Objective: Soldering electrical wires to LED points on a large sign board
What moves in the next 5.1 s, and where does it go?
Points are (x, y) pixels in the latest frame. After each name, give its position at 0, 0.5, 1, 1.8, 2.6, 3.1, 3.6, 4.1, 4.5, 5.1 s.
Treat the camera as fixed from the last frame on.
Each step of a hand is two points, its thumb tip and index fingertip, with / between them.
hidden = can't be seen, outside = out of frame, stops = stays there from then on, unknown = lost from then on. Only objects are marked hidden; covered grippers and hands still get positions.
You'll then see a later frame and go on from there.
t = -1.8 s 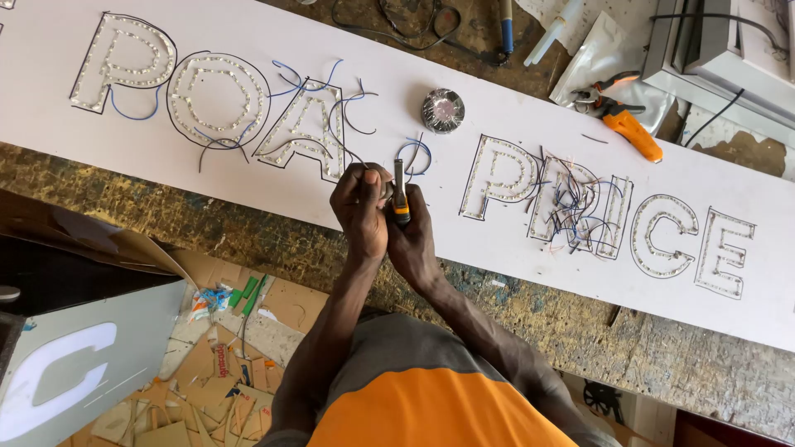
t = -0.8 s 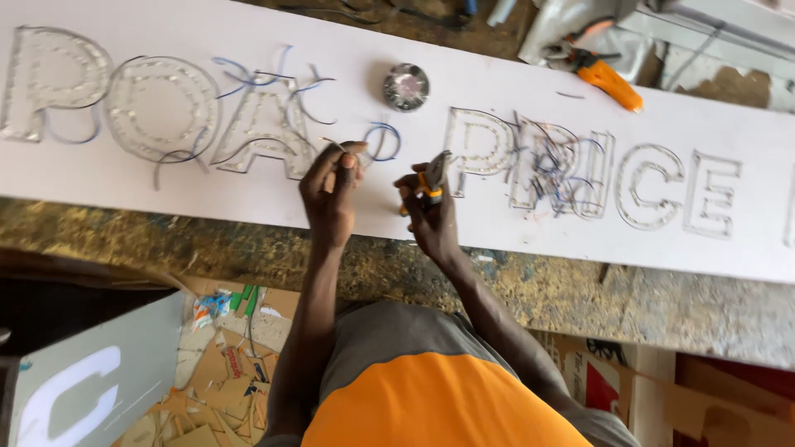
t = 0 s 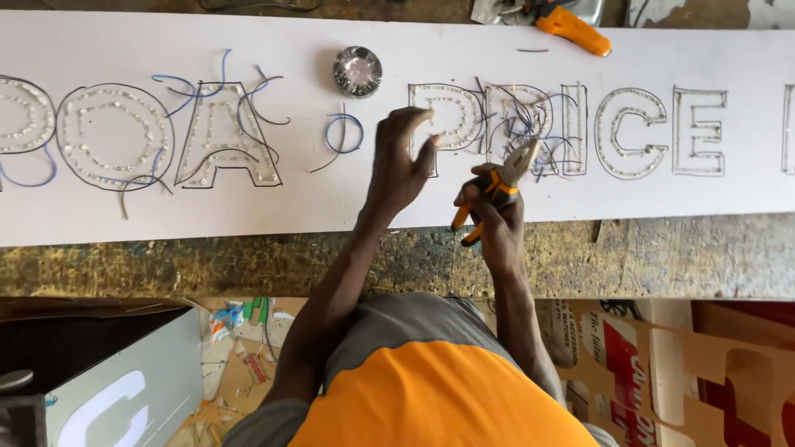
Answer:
orange and black combination pliers: (501, 186) (412, 175) (431, 176) (357, 203) (304, 293) outside outside outside outside outside
short blue wire piece: (328, 130) (328, 130) (334, 121) (306, 200) (324, 446) outside outside outside outside outside
left hand: (437, 138)/(434, 117) (343, 163)/(340, 153) (350, 157)/(353, 157) (320, 225)/(327, 224) (258, 351)/(262, 347) outside outside outside outside outside
right hand: (472, 190)/(474, 171) (393, 207)/(387, 157) (411, 188)/(408, 172) (342, 185)/(345, 169) (294, 302)/(283, 284) outside outside outside outside outside

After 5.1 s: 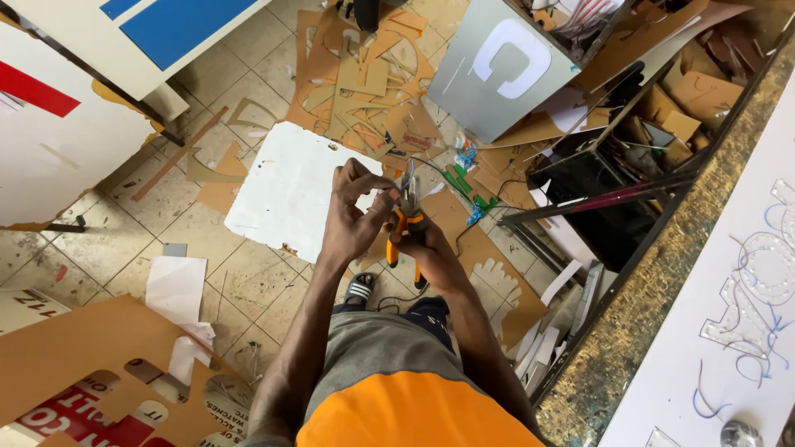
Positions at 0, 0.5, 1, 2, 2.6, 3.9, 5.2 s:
orange and black combination pliers: (406, 217) (406, 221) (400, 219) (405, 230) (399, 229) (598, 338) outside
short blue wire piece: (405, 181) (390, 197) (385, 197) (376, 197) (367, 178) (601, 280) hidden
short blue wire piece: (700, 414) (700, 414) (700, 414) (700, 414) (700, 414) (700, 414) (719, 416)
left hand: (396, 192)/(396, 194) (383, 207)/(387, 206) (378, 209)/(381, 209) (382, 202)/(389, 204) (371, 187)/(379, 193) (597, 291)/(594, 299) (687, 416)/(701, 415)
right hand: (394, 236)/(389, 221) (394, 238)/(386, 215) (386, 237)/(380, 218) (387, 246)/(387, 224) (382, 239)/(387, 224) (579, 322)/(588, 316) outside

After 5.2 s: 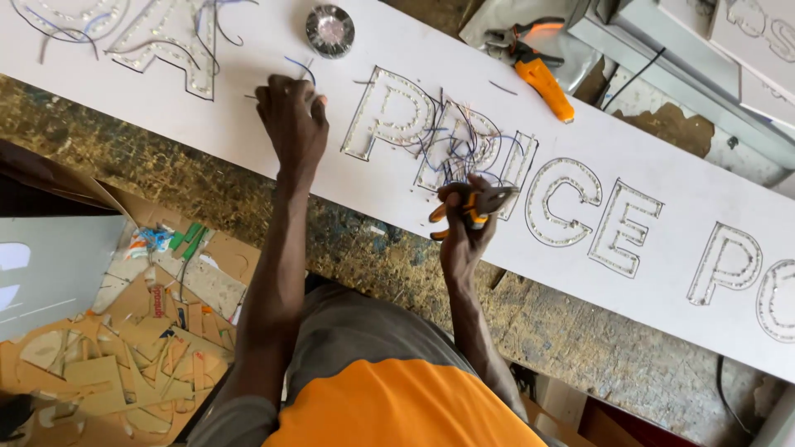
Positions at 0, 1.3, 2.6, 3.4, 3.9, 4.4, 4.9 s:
orange and black combination pliers: (473, 206) (159, 326) (122, 414) outside outside outside outside
short blue wire piece: (304, 70) outside outside hidden hidden hidden outside
left hand: (320, 99)/(310, 91) (127, 382)/(134, 365) outside outside outside outside outside
right hand: (455, 197)/(468, 178) (145, 351)/(143, 340) (105, 421)/(95, 432) outside outside outside outside

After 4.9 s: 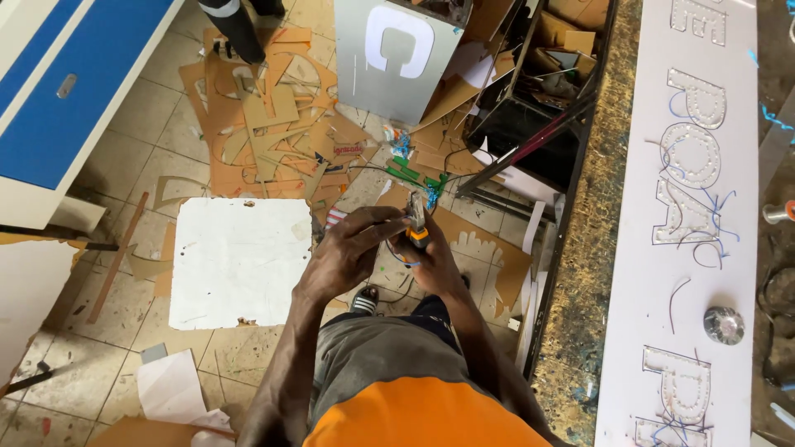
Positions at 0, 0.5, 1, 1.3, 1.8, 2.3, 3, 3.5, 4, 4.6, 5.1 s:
orange and black combination pliers: (416, 228) (408, 242) (447, 238) (481, 251) (512, 266) (632, 314) (674, 385) (652, 342) (657, 366) (658, 338) (728, 326)
short blue wire piece: (397, 255) (393, 225) (367, 155) (431, 193) (541, 247) (650, 298) (753, 374) outside hidden hidden hidden
curved dark brown wire piece: (672, 302) (672, 302) (672, 302) (672, 302) (672, 302) (672, 302) (672, 302) (672, 302) (672, 302) (703, 285) outside
left hand: (381, 229)/(405, 226) (378, 226)/(401, 234) (358, 174)/(374, 186) (426, 202)/(440, 194) (526, 244)/(543, 251) (643, 285)/(643, 293) (750, 379)/(743, 388) (793, 276)/(777, 286) (755, 382)/(787, 370) (685, 312)/(693, 315) (775, 309)/(775, 312)
right hand: (389, 239)/(393, 223) (392, 256)/(389, 247) (455, 213)/(452, 222) (475, 238)/(474, 221) (491, 283)/(499, 251) (616, 308)/(625, 288) (662, 365)/(672, 364) (661, 328)/(661, 337) (667, 350)/(658, 357) (653, 310)/(650, 317) (733, 314)/(755, 331)

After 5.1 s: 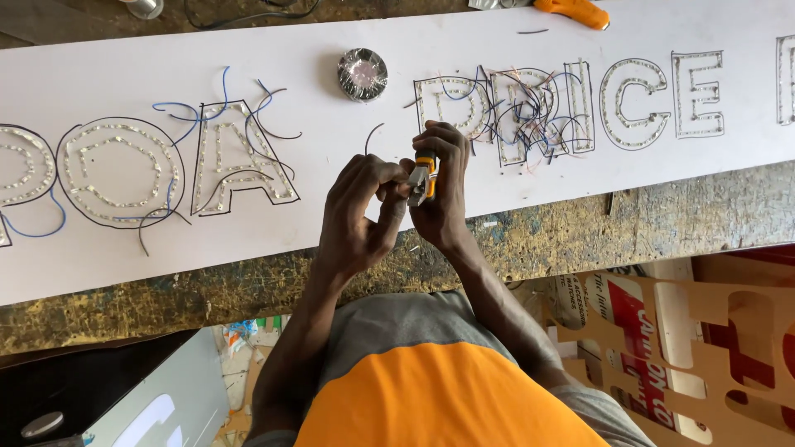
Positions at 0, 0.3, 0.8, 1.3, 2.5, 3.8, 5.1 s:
orange and black combination pliers: (422, 178) (420, 187) (406, 177) (380, 165) (401, 153) (398, 159) (406, 176)
curved dark brown wire piece: (369, 139) (372, 143) (358, 127) (310, 105) (288, 138) (268, 89) (417, 67)
left hand: (407, 187)/(411, 185) (402, 196)/(410, 194) (377, 160)/(384, 164) (332, 132)/(351, 140) (365, 146)/(368, 149) (283, 104)/(302, 108) (296, 134)/(301, 132)
right hand: (400, 164)/(417, 143) (396, 168)/(418, 152) (380, 182)/(389, 169) (361, 185)/(359, 168) (371, 185)/(367, 138) (369, 164)/(380, 142) (373, 213)/(358, 148)

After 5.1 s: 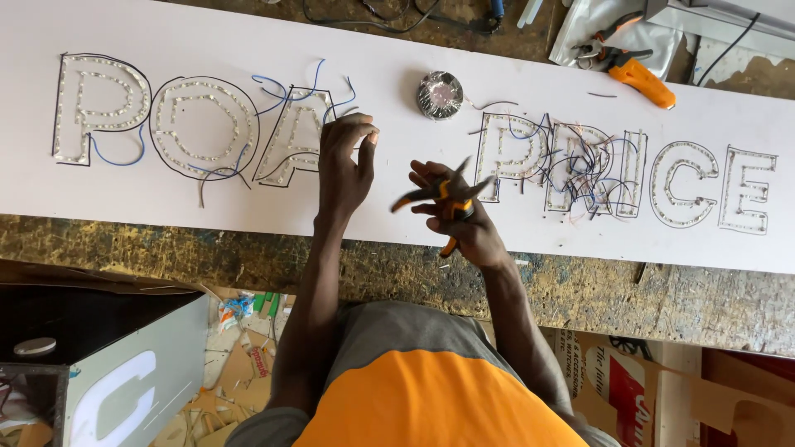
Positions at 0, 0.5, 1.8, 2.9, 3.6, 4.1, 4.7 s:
orange and black combination pliers: (450, 201) (448, 188) (495, 197) (512, 203) stops
orange spool of solder wire: outside outside outside outside (441, 172) (571, 247) (642, 281)
left hand: (374, 135)/(378, 135) (349, 125)/(361, 118) (471, 158)/(475, 149) (195, 43)/(193, 24) (453, 199)/(451, 152) (604, 273)/(597, 254) (688, 327)/(697, 295)
right hand: (425, 223)/(428, 161) (433, 195)/(425, 166) (487, 217)/(510, 173) outside (443, 194)/(465, 146) (613, 278)/(618, 254) (704, 322)/(724, 308)

